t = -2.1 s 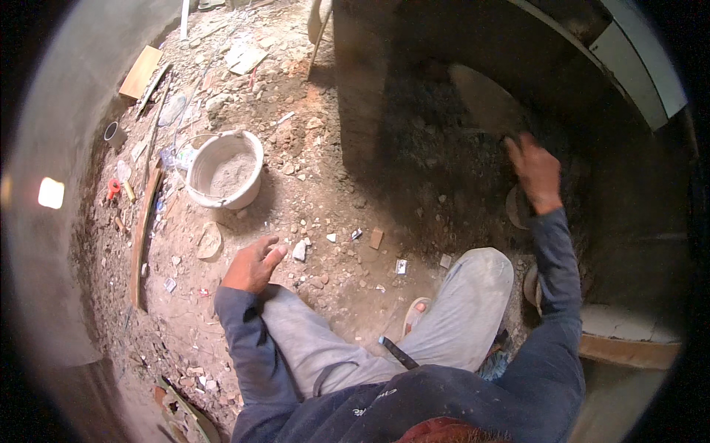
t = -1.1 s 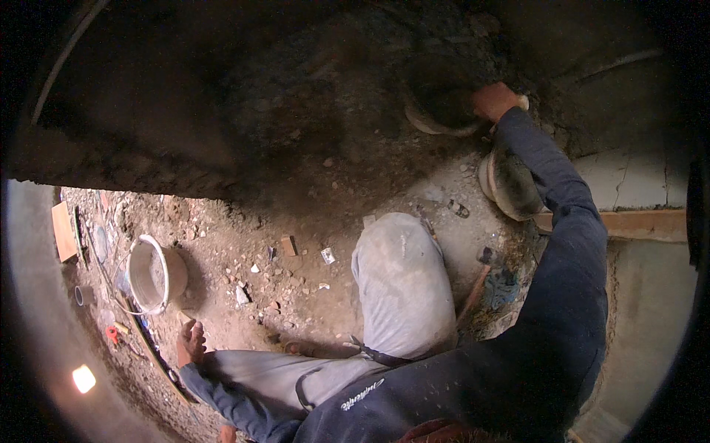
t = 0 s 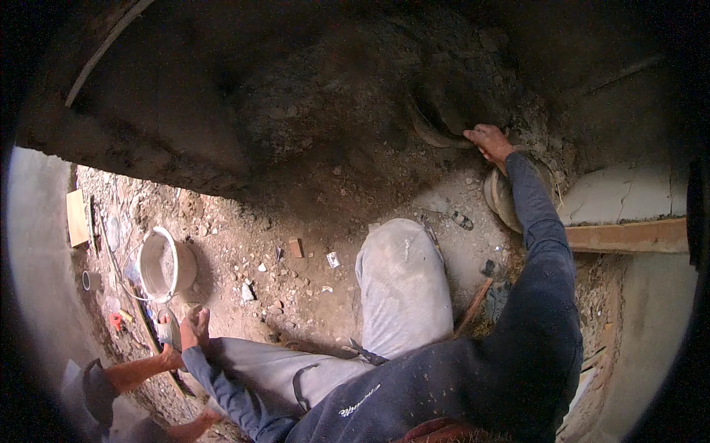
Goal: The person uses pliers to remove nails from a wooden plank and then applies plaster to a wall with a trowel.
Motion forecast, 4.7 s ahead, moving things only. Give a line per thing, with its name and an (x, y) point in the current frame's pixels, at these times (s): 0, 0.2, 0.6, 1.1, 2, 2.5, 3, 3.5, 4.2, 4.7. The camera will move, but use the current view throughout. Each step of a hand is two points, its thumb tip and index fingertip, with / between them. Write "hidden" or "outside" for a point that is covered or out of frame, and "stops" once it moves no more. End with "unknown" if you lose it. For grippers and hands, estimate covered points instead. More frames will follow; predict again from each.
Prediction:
steel trowel with wooden handle: (457, 114) (453, 105) (399, 80) (245, 254) (219, 171) (205, 132) (173, 87) (471, 96) (459, 108) (449, 92)
left hand: (204, 312)/(199, 311) (208, 314)/(202, 310) (215, 300)/(207, 297) (200, 327)/(198, 319) (209, 318)/(204, 307) (206, 324)/(204, 314) (207, 320)/(205, 310) (203, 329)/(203, 322) (202, 317)/(205, 318) (204, 313)/(205, 313)
right hand: (467, 130)/(478, 139) (466, 122)/(473, 118) (429, 95)/(446, 84) (242, 249)/(276, 220) (246, 172)/(242, 153) (219, 128)/(228, 104) (188, 105)/(204, 70) (489, 98)/(498, 91) (469, 125)/(476, 120) (466, 109)/(479, 100)

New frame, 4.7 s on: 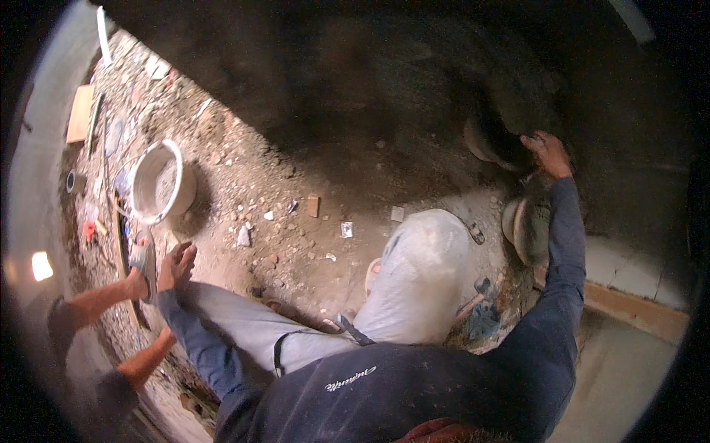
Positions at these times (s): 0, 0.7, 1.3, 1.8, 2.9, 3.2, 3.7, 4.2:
steel trowel with wooden handle: (514, 116) (369, 221) (388, 122) (346, 147) (449, 185) (470, 184) (535, 134) (501, 140)
left hand: (192, 247)/(191, 246) (179, 269)/(176, 263) (185, 267)/(186, 256) (175, 276)/(180, 270) (193, 246)/(194, 241) (195, 240)/(194, 238) (191, 247)/(190, 247) (200, 249)/(191, 248)
right hand: (525, 139)/(535, 135) (400, 196)/(423, 186) (412, 138)/(427, 122) (352, 167)/(361, 158) (453, 202)/(454, 207) (480, 205)/(479, 210) (540, 152)/(542, 142) (514, 155)/(519, 149)

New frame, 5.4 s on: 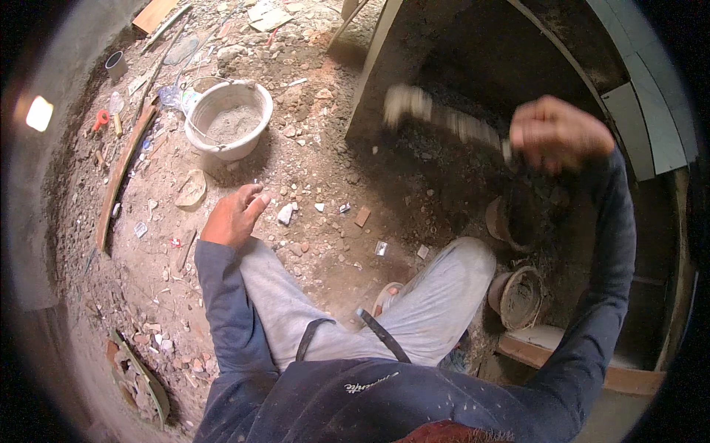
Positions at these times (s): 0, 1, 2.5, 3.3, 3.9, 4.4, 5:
steel trowel with wooden handle: (468, 127) (464, 58) (496, 35) (441, 117) (493, 189) (516, 229) (530, 217)
left hand: (266, 199)/(257, 191) (276, 203)/(268, 193) (281, 207)/(272, 196) (247, 206)/(242, 200) (242, 197)/(234, 196) (220, 198)/(211, 199) (242, 202)/(231, 199)
right hand: (514, 137)/(524, 151) (492, 73)/(476, 85) (493, 57)/(507, 48) (455, 122)/(447, 125) (543, 249)/(549, 241) (522, 233)/(527, 229) (526, 232)/(534, 228)

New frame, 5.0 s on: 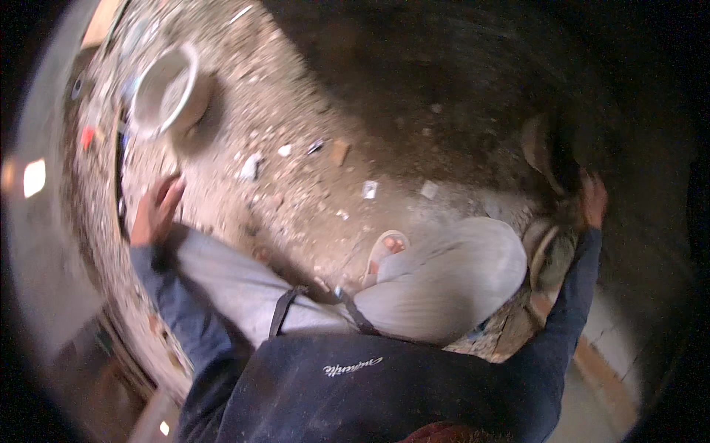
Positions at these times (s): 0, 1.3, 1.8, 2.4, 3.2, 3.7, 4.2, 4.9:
steel trowel with wooden handle: (584, 150) (368, 35) (351, 47) (515, 62) (562, 148) (583, 138) (454, 63) outside
left hand: (177, 189)/(176, 182) (157, 234)/(158, 217) (147, 248)/(150, 229) (172, 213)/(175, 200) (168, 193)/(169, 192) (182, 187)/(183, 184) (177, 199)/(175, 192) (157, 231)/(159, 216)
right hand: (577, 171)/(588, 165) (415, 53)/(439, 53) (375, 64)/(380, 47) (540, 124)/(558, 100) (571, 161)/(578, 155) (587, 168)/(599, 164) (492, 103)/(510, 82) outside

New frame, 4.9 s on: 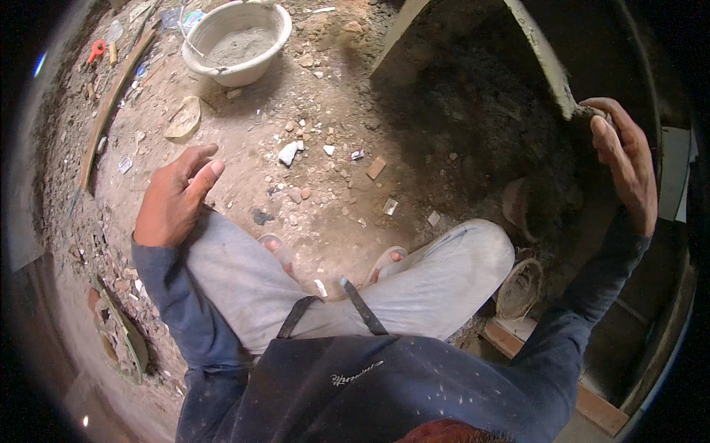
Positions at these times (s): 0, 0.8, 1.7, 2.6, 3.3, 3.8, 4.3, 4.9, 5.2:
steel trowel with wooden handle: (552, 75) (463, 64) (426, 68) (522, 51) (562, 50) (465, 61) (479, 91) (510, 68) (561, 76)
left hand: (216, 165)/(211, 151) (205, 181)/(202, 165) (211, 167)/(203, 156) (212, 169)/(206, 154) (229, 167)/(221, 152) (203, 164)/(197, 156) (234, 151)/(223, 147) (314, 149)/(297, 141) (314, 149)/(299, 141)
right hand: (584, 121)/(576, 119) (472, 86)/(482, 71) (437, 94)/(448, 91) (505, 70)/(522, 69) (546, 59)/(558, 63) (475, 66)/(457, 81) (478, 103)/(468, 114) (509, 90)/(504, 102) (568, 127)/(583, 127)

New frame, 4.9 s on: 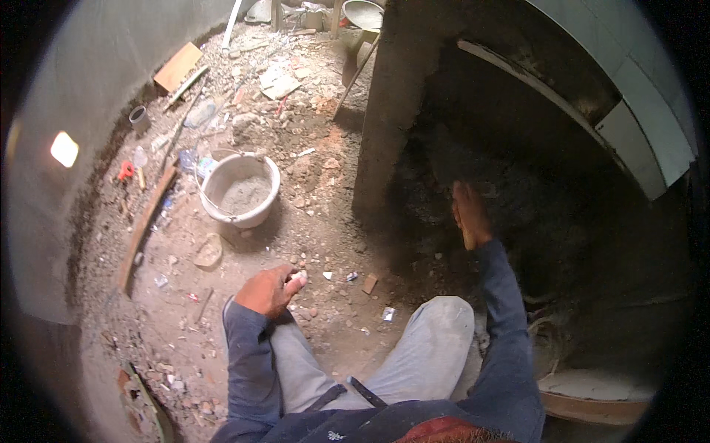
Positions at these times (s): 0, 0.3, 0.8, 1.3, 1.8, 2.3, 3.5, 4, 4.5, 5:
steel trowel with wooden handle: (449, 166) (465, 165) (471, 9) (414, 149) (394, 238) (500, 259) (550, 306) (550, 306) (381, 290) (279, 252)
dark mortar bucket: (535, 282) (535, 282) (535, 282) (535, 282) (535, 282) (535, 282) (516, 268) (523, 269) (359, 273) (248, 261)
left hand: (302, 280)/(292, 274) (302, 279)/(294, 274) (288, 284)/(283, 277) (286, 289)/(281, 276) (283, 287)/(283, 278) (261, 281)/(265, 277) (276, 260)/(270, 259) (287, 270)/(280, 263) (276, 284)/(275, 275) (248, 288)/(251, 281)
right hand: (456, 185)/(456, 196) (492, 202)/(504, 195) (510, 41)/(524, 33) (457, 191)/(466, 181) (422, 249)/(436, 240) (513, 276)/(525, 272) (514, 235)/(522, 232) (550, 241)/(541, 248) (396, 216)/(384, 237) (272, 280)/(274, 275)

